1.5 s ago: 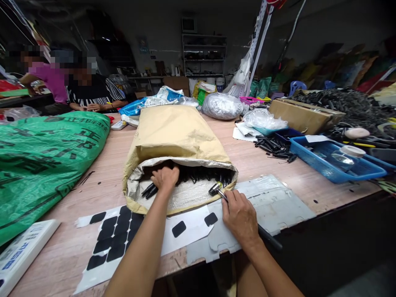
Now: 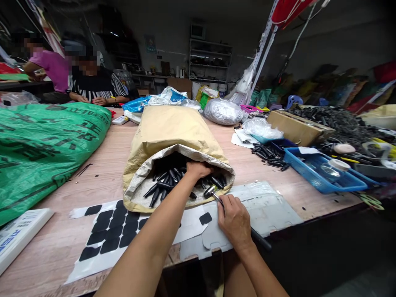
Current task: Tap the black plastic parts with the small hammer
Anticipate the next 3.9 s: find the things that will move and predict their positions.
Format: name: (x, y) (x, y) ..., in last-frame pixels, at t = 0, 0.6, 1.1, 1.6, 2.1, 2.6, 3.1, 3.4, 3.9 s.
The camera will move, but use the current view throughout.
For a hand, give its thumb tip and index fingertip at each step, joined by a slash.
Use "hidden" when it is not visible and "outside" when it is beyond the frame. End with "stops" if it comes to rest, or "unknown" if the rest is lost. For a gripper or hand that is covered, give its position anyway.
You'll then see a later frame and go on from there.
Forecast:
small hammer with black handle: (238, 219) (240, 220) (239, 220) (239, 229) (219, 251) (230, 252) (252, 234) stops
black plastic part: hidden hidden (182, 201) (190, 220) (187, 221) (189, 220) (188, 220) (196, 221) (193, 225)
left hand: (214, 170)/(208, 164) (192, 174)/(192, 168) (184, 204)/(187, 200) (192, 223)/(192, 218) (192, 224)/(190, 223) (190, 224)/(191, 221) (191, 220)/(194, 221) (191, 219)/(192, 225) (191, 221)/(188, 232)
right hand: (221, 203)/(219, 199) (222, 205)/(219, 201) (222, 205)/(219, 201) (225, 210)/(219, 201) (211, 235)/(199, 217) (218, 230)/(207, 214) (231, 213)/(225, 205) (199, 226)/(195, 217) (198, 227)/(199, 230)

